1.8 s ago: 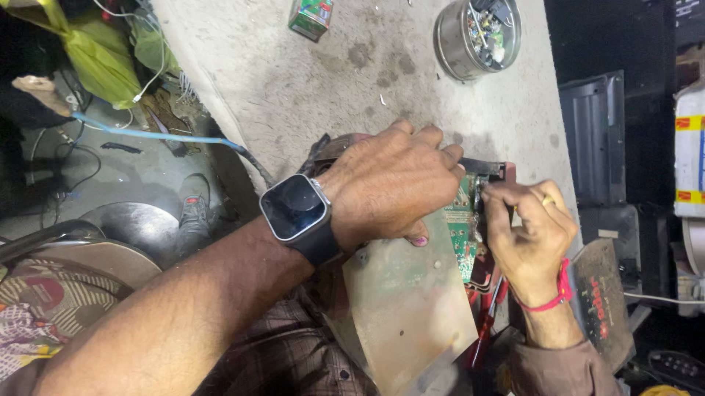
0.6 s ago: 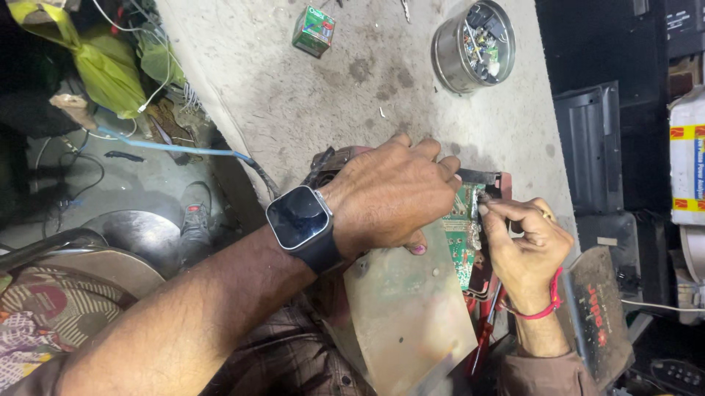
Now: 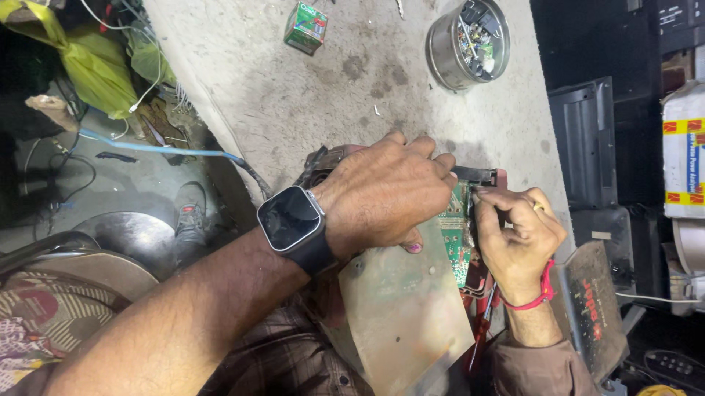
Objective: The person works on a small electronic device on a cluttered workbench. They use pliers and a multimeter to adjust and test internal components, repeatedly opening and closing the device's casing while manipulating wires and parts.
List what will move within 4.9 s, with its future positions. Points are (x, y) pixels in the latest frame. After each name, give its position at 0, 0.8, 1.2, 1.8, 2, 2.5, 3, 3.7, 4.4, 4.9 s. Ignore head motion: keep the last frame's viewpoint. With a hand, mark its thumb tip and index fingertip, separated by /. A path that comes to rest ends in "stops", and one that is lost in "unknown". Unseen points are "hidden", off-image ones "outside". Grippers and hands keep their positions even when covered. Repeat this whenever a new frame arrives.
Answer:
open electronic device with maroon end panels: (405, 253) (404, 252) (407, 251) (409, 252) (416, 251) (426, 249) (423, 251) (382, 232) (408, 262) (457, 262)
translucent plastic insulating sheet: (403, 308) (403, 310) (404, 309) (406, 310) (407, 308) (406, 316) (391, 313) (370, 304) (448, 302) (518, 280)
left hand: (408, 248)/(433, 189) (409, 249)/(432, 193) (406, 247)/(431, 190) (407, 250)/(438, 185) (403, 250)/(437, 179) (402, 249)/(439, 168) (400, 236)/(432, 153) (490, 186)/(477, 194) (421, 133)/(420, 141) (443, 150)/(448, 139)
right hand: (483, 196)/(483, 190) (480, 197)/(483, 195) (482, 196)/(485, 194) (479, 198)/(480, 197) (470, 206)/(473, 196) (469, 211)/(475, 202) (465, 355)/(466, 353) (292, 297)/(301, 309) (439, 383)/(429, 384) (416, 364)/(403, 356)

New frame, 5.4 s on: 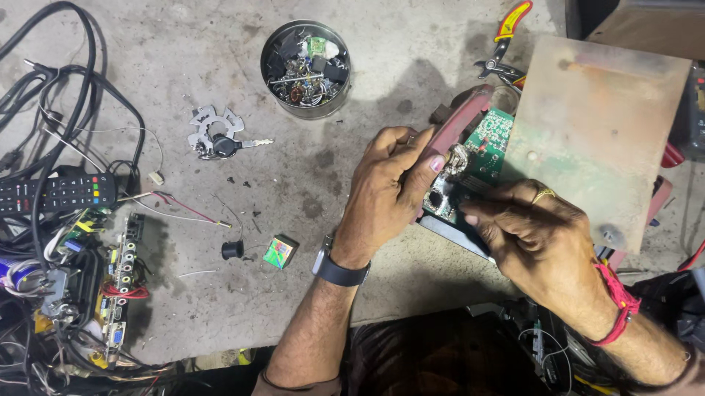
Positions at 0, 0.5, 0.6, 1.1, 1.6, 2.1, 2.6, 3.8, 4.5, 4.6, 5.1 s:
translucent plastic insulating sheet: (595, 137) (616, 141) (618, 140) (620, 138) (622, 139) (618, 137) (619, 139) (614, 134) (610, 136) stops
small thin metal blade: (460, 211) (443, 226) (442, 225) (451, 221) (454, 219) (457, 222) (454, 216) (434, 214) (437, 216) stops
left hand: (437, 163)/(431, 131) (437, 181)/(435, 144) (436, 181)/(434, 144) (436, 178)/(435, 144) (434, 179)/(433, 144) (435, 175)/(435, 141) (431, 177)/(433, 143) (432, 170)/(436, 139) (429, 170)/(433, 139) stops
right hand: (474, 224)/(465, 205) (463, 236)/(454, 224) (457, 234)/(454, 221) (464, 226)/(464, 219) (466, 227)/(464, 222) (465, 223)/(463, 217) (470, 221)/(467, 218) (446, 221)/(439, 212) (444, 221)/(466, 211) (445, 225)/(468, 218) (447, 227)/(469, 235)

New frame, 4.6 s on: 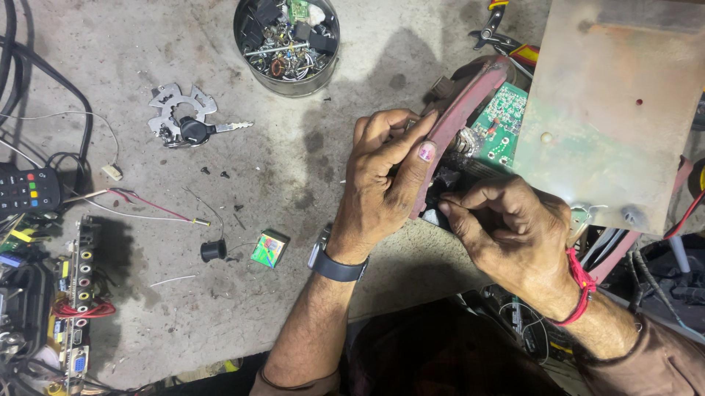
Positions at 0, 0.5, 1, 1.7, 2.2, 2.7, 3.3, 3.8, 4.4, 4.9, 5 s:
open electronic device with maroon end panels: (534, 163) (532, 165) (533, 164) (524, 154) (480, 162) (520, 178) (541, 172) stops
translucent plastic insulating sheet: (611, 108) (611, 110) (611, 112) (571, 120) (576, 121) (581, 122) (594, 109) stops
small thin metal blade: (439, 200) (439, 204) (439, 203) hidden hidden hidden hidden hidden hidden (655, 133) (645, 147)
left hand: (433, 149)/(436, 115) (429, 152)/(434, 119) (429, 150)/(434, 117) (437, 151)/(437, 120) (461, 128)/(456, 102) (415, 140)/(397, 109) (368, 263)/(354, 249) (360, 261)/(352, 251) (354, 275)/(348, 254) (361, 271)/(345, 254) (371, 272)/(345, 254)
right hand: (449, 207)/(473, 199) (451, 210)/(477, 216) (451, 206)/(479, 210) (461, 200)/(487, 189) unknown

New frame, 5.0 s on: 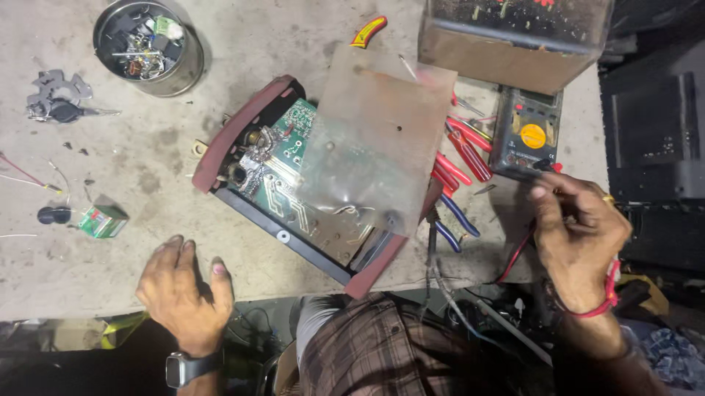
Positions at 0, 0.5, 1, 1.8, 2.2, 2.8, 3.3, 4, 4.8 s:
open electronic device with maroon end panels: (308, 185) (308, 185) (308, 185) (314, 198) (322, 201) (327, 206) (240, 200) (268, 196) (270, 188)
translucent plastic insulating sheet: (377, 137) (377, 137) (377, 137) (379, 143) (388, 143) (345, 209) (277, 196) (337, 140) (346, 129)
left hand: (215, 266)/(193, 244) (256, 300)/(232, 275) (273, 332)/(254, 311) (246, 153)/(256, 137) (204, 263)/(191, 160) (136, 159)/(165, 185) (211, 154)/(200, 159) (206, 154)/(200, 145) (195, 217)/(194, 178)
right hand: (540, 191)/(543, 185) (532, 270)/(524, 284) (431, 310)/(430, 309) (369, 289)/(436, 269) (434, 270)/(464, 229) (451, 112)/(444, 142) (266, 241)/(274, 198) (351, 142)/(362, 145) (364, 120)/(362, 117)

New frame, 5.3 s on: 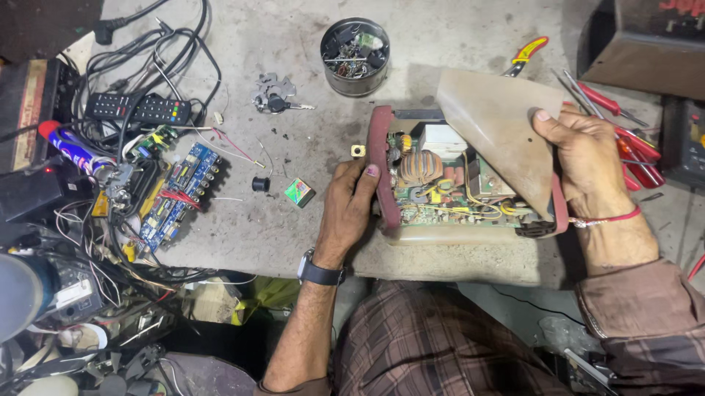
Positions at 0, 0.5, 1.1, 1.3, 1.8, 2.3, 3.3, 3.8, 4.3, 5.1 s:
open electronic device with maroon end panels: (465, 176) (471, 203) (470, 210) (462, 214) (458, 214) (475, 193) (461, 171) (467, 176) stops
translucent plastic insulating sheet: (504, 126) (547, 178) (568, 190) (562, 205) (559, 214) (531, 155) (473, 174) (462, 138) (480, 133) (509, 123)
small red screwdriver: (603, 101) (603, 101) (603, 101) (603, 101) (603, 101) (603, 101) (603, 101) (603, 101) (603, 101) (584, 93)
left hand: (372, 169)/(366, 158) (401, 227)/(380, 165) (397, 232)/(389, 162) (392, 244)/(383, 172) (389, 251)/(377, 179) (394, 211)/(378, 166) (370, 196)/(350, 161) (399, 143)/(420, 53) (446, 101)/(433, 108) (462, 90)/(443, 94)
right hand: (539, 116)/(529, 114) (590, 184)/(579, 189) (613, 208)/(601, 206) (604, 226)/(596, 219) (600, 225)/(591, 213) (570, 151)/(559, 147) (564, 156)/(590, 140) (490, 172)/(500, 177) (618, 158)/(622, 156) (601, 114)/(603, 99)

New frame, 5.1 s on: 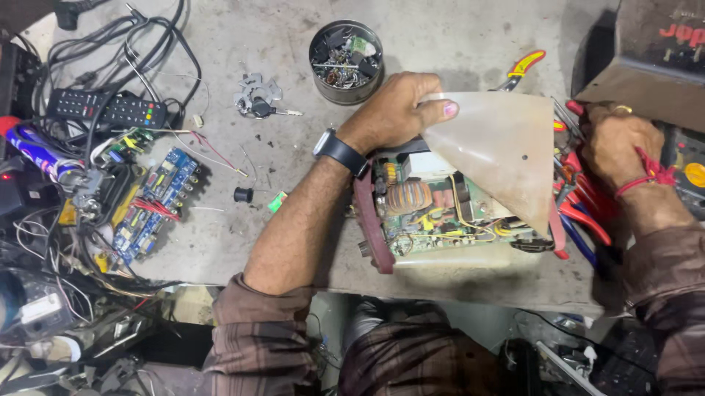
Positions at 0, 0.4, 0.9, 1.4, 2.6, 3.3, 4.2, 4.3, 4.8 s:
small red screwdriver: (576, 108) (512, 149) (397, 222) (392, 218) (396, 224) (391, 226) (399, 230) stops

